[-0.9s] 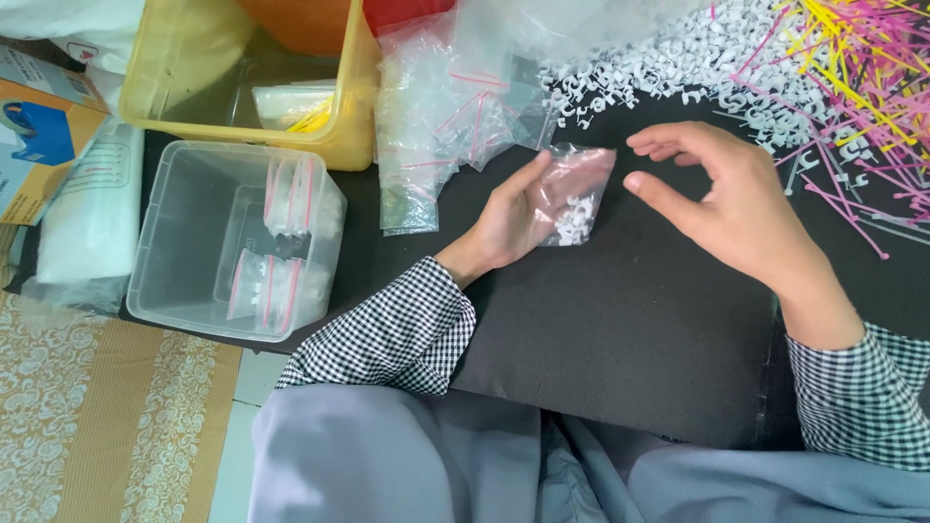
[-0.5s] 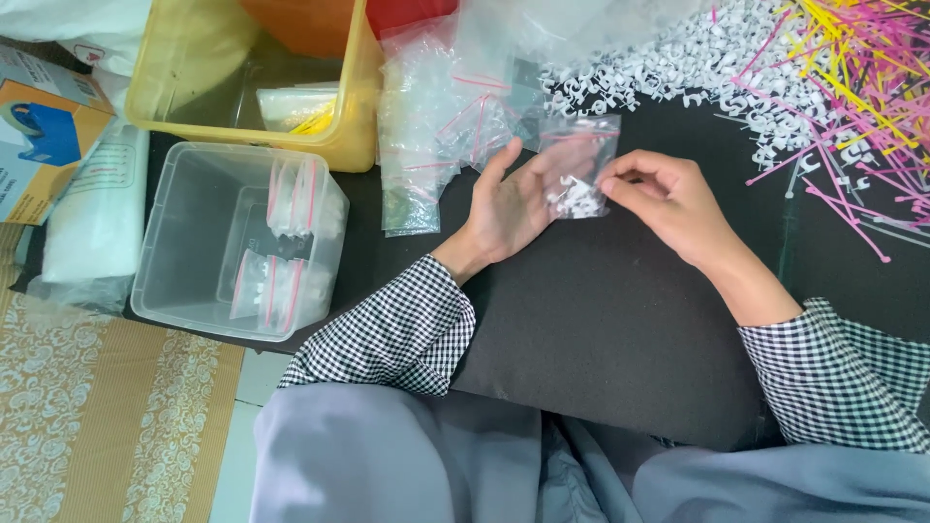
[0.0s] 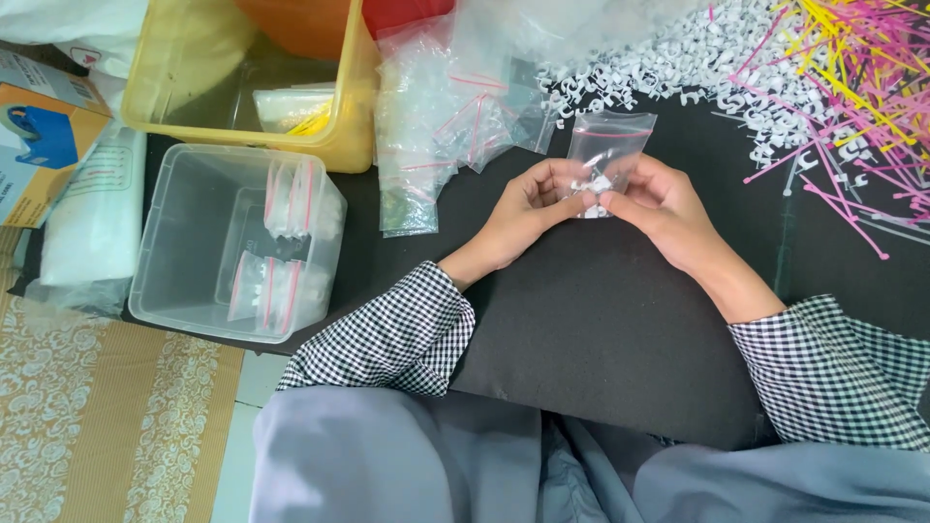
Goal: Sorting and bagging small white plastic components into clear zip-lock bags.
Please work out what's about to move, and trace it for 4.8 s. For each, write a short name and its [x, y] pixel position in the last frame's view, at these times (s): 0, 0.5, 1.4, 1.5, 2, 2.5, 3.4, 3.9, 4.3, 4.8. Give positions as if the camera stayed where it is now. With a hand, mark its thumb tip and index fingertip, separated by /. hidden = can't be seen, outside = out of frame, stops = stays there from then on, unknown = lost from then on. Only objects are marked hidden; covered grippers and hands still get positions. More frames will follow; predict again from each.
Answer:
small clear zip-lock bag of white plastic clips: [606, 166] [619, 182] [610, 168] [612, 170] [606, 156] [607, 158] [612, 179] [605, 207] [590, 231] [587, 221]
left hand: [592, 199]/[592, 167] [595, 207]/[597, 194] [593, 196]/[597, 172] [600, 202]/[601, 174] [591, 192]/[587, 192] [595, 205]/[592, 177] [603, 221]/[600, 179] [585, 186]/[596, 173] [575, 195]/[580, 203] [575, 185]/[575, 195]
right hand: [599, 196]/[597, 182] [605, 202]/[605, 179] [600, 202]/[600, 201] [600, 202]/[602, 201] [597, 204]/[597, 186] [599, 205]/[604, 186] [610, 199]/[607, 191] [600, 215]/[599, 213] [612, 191]/[600, 231] [620, 179]/[604, 216]

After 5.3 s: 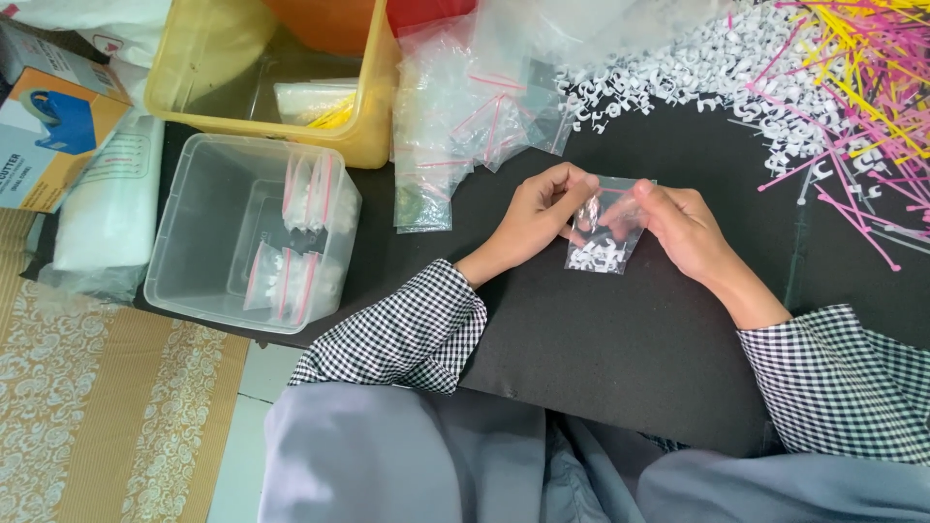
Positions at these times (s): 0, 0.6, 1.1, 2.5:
small clear zip-lock bag of white plastic clips: [606, 225] [608, 233] [606, 243] [388, 272]
left hand: [593, 183]/[598, 198] [598, 194]/[597, 213] [606, 202]/[601, 212] [340, 286]/[354, 289]
right hand: [645, 181]/[605, 218] [641, 186]/[604, 216] [615, 204]/[603, 227] [412, 236]/[395, 237]

